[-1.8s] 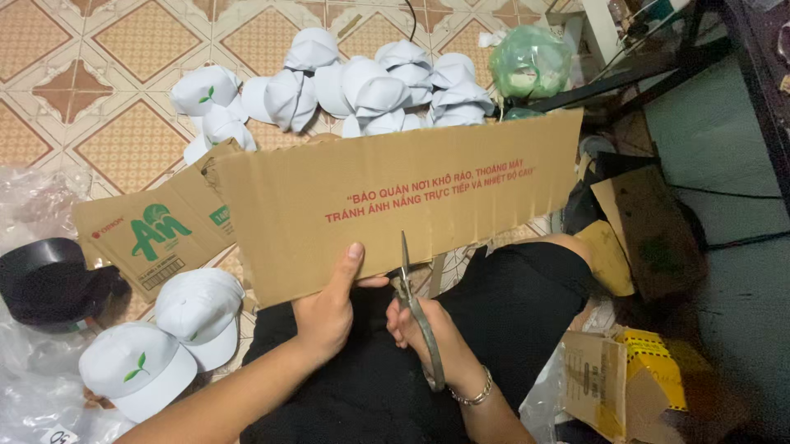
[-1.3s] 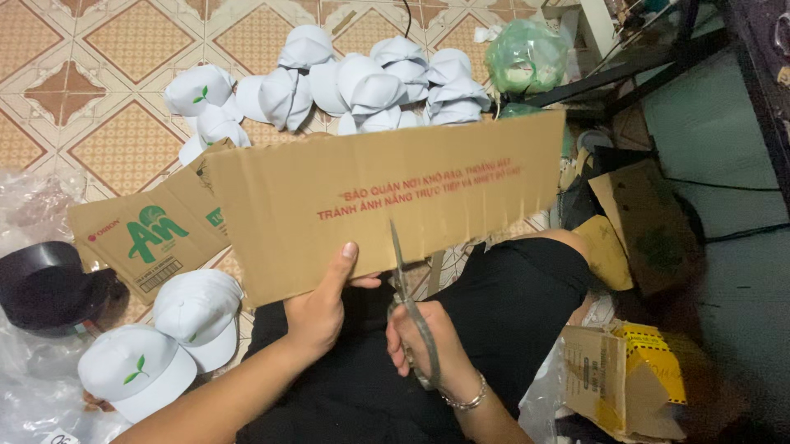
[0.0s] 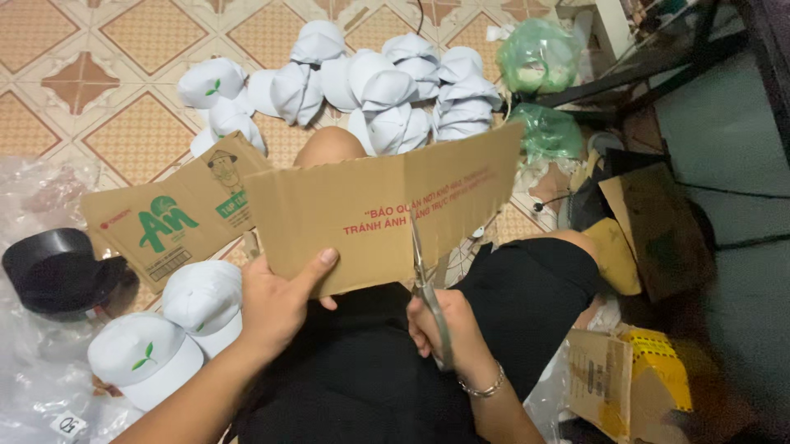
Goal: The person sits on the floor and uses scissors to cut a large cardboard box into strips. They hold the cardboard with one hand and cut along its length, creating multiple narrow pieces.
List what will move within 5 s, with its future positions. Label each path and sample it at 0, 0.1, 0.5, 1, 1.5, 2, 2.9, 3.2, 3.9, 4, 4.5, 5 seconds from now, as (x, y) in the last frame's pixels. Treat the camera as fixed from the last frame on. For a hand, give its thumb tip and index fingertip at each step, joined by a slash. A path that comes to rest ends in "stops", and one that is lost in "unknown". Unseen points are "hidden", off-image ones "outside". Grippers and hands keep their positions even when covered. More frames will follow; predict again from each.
long cardboard panel with red text: (389, 216) (382, 196) (363, 196) (370, 204) (392, 225) (390, 230) (384, 199) (391, 200) (396, 219) (396, 222) (390, 232) (404, 232)
large metal scissors: (426, 290) (425, 297) (406, 308) (408, 305) (411, 302) (408, 298) (408, 306) (407, 305) (406, 305) (408, 308) (409, 308) (411, 300)
left hand: (328, 256)/(327, 249) (318, 242)/(316, 236) (324, 239)/(325, 235) (332, 246)/(336, 240) (346, 259)/(349, 256) (346, 263)/(351, 259) (356, 228)/(359, 236) (359, 228)/(364, 237) (363, 247)/(367, 253) (361, 247)/(365, 255) (367, 262)/(369, 278) (340, 249)/(356, 241)
right hand: (412, 297)/(417, 328) (416, 309)/(416, 329) (397, 322)/(399, 339) (392, 310)/(405, 347) (396, 306)/(401, 344) (398, 301)/(399, 342) (397, 319)/(396, 336) (389, 314)/(400, 348) (393, 314)/(395, 348) (401, 311)/(393, 347) (408, 311)/(399, 350) (392, 302)/(400, 341)

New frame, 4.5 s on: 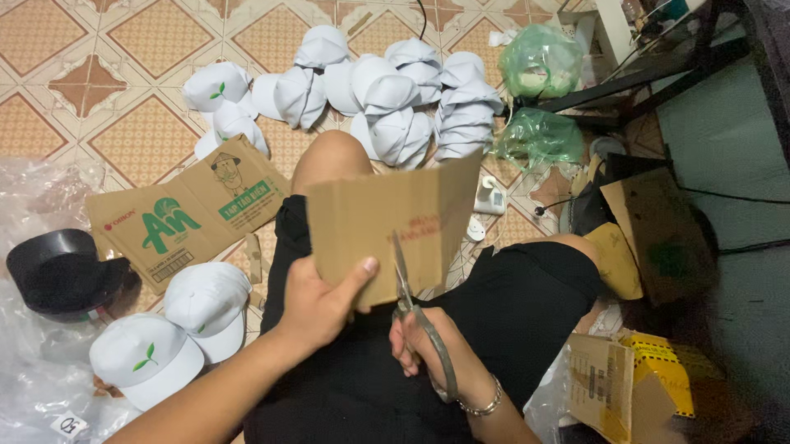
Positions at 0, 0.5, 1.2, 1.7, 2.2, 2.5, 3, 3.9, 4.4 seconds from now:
long cardboard panel with red text: (395, 234) (409, 235) (352, 203) (351, 207) (355, 217) (376, 234) (373, 243) (381, 247) (344, 193)
large metal scissors: (412, 311) (414, 303) (405, 311) (398, 310) (393, 313) (401, 312) (398, 313) (401, 305) (400, 323)
left hand: (372, 264)/(373, 280) (345, 251)/(361, 243) (329, 223)/(332, 211) (336, 227)/(337, 216) (338, 229)/(340, 214) (356, 249)/(360, 233) (356, 255)/(361, 241) (358, 260)/(372, 265) (325, 216)/(333, 211)
right hand: (412, 313)/(402, 352) (395, 304)/(403, 344) (393, 322)/(395, 340) (384, 317)/(388, 340) (375, 321)/(390, 358) (393, 312)/(391, 352) (394, 311)/(388, 354) (389, 305)/(397, 350) (384, 342)/(397, 351)

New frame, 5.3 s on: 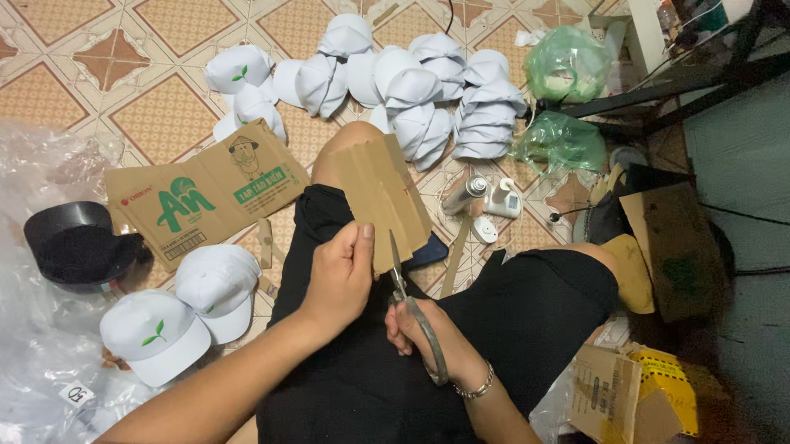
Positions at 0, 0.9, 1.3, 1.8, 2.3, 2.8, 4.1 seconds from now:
long cardboard panel with red text: (379, 201) (378, 205) (374, 204) (379, 220) (378, 232) (376, 236) (491, 61)
large metal scissors: (409, 302) (398, 304) (392, 302) (391, 296) (389, 299) (385, 305) (534, 203)
left hand: (369, 226)/(374, 246) (363, 243)/(372, 251) (356, 240)/(365, 247) (361, 255)/(368, 261) (352, 243)/(361, 243) (346, 253)/(355, 254) (483, 89)/(476, 77)
right hand: (398, 301)/(395, 335) (402, 300)/(385, 338) (380, 306)/(387, 345) (381, 296)/(386, 338) (384, 296)/(384, 342) (366, 311)/(387, 350) (524, 206)/(506, 213)

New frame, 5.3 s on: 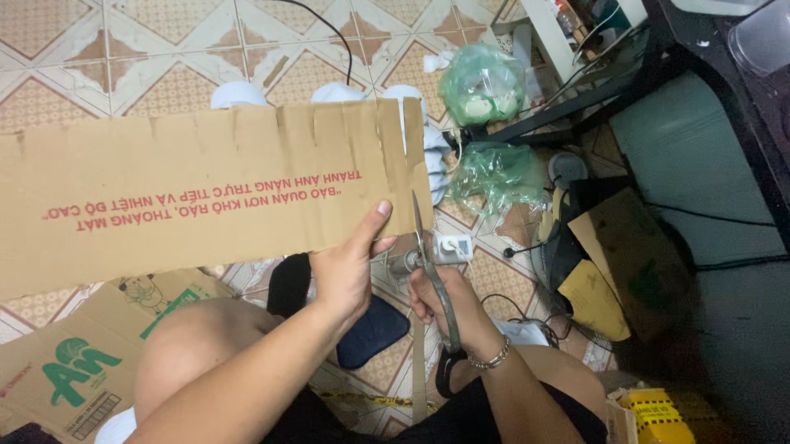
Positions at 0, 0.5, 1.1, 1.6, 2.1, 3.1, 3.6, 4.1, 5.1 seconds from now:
long cardboard panel with red text: (210, 195) (222, 201) (236, 193) (236, 193) (214, 194) (219, 145) (268, 155) (220, 163) (244, 178)
large metal scissors: (430, 271) (435, 271) (445, 268) (441, 272) (441, 282) (437, 261) (503, 240) (450, 262) (450, 268)
narrow cardboard strip: hidden hidden hidden hidden (421, 154) (398, 288) (379, 295) (357, 304) (357, 304)
left hand: (381, 210)/(368, 195) (389, 212)/(379, 197) (405, 224)/(395, 209) (402, 224)/(391, 207) (375, 206)/(374, 195) (376, 191)/(370, 184) (408, 227)/(403, 219) (362, 182)/(348, 165) (398, 212)/(391, 200)
right hand: (416, 271)/(414, 303) (420, 270)/(423, 310) (436, 268)/(429, 305) (424, 272)/(423, 310) (429, 285)/(422, 310) (421, 275)/(437, 278) (446, 247)/(474, 264) (439, 260)/(425, 295) (441, 267)/(429, 299)

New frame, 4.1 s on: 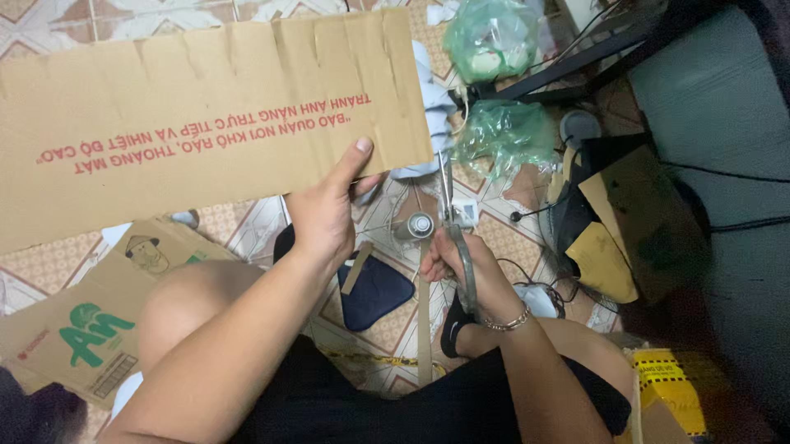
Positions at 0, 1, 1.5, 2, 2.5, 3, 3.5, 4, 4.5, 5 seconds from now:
long cardboard panel with red text: (210, 123) (236, 140) (231, 141) (217, 125) (271, 93) (208, 112) (220, 139) (231, 152) (231, 144) (171, 114)
large metal scissors: (453, 232) (453, 238) (449, 236) (440, 242) (530, 211) (444, 218) (433, 240) (436, 235) (431, 230) (457, 232)
narrow cardboard strip: hidden hidden hidden hidden (490, 177) (397, 242) hidden hidden hidden (368, 243)
left hand: (361, 146)/(347, 129) (400, 178)/(392, 166) (395, 177)/(389, 164) (363, 146)/(352, 136) (416, 196)/(405, 176) (372, 157)/(374, 147) (381, 164)/(377, 153) (392, 175)/(394, 167) (383, 169)/(387, 163) (320, 130)/(315, 120)
right hand: (442, 230)/(427, 266) (443, 237)/(431, 270) (441, 238)/(437, 278) (422, 254)/(430, 281) (465, 208)/(493, 224) (426, 234)/(435, 252) (417, 246)/(412, 265) (421, 237)/(417, 267) (416, 237)/(421, 274) (443, 228)/(445, 265)

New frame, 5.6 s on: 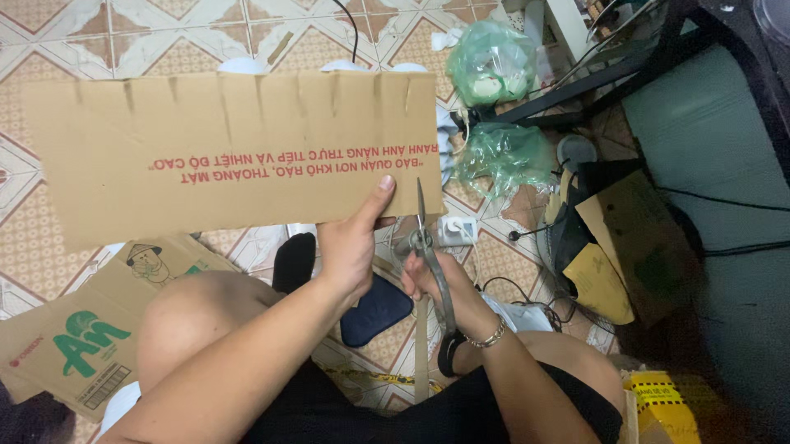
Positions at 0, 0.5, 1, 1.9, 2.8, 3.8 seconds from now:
long cardboard panel with red text: (247, 155) (249, 161) (242, 162) (259, 165) (259, 151) (198, 134)
large metal scissors: (428, 253) (428, 256) (425, 255) (434, 255) (423, 258) (411, 266)
left hand: (384, 183)/(379, 176) (386, 187)/(380, 180) (389, 189)/(384, 187) (403, 200)/(400, 200) (400, 198)/(392, 195) (358, 161)/(349, 153)
right hand: (409, 264)/(408, 276) (419, 259)/(410, 287) (415, 261)/(413, 299) (420, 254)/(422, 294) (414, 257)/(408, 299) (399, 271)/(393, 292)

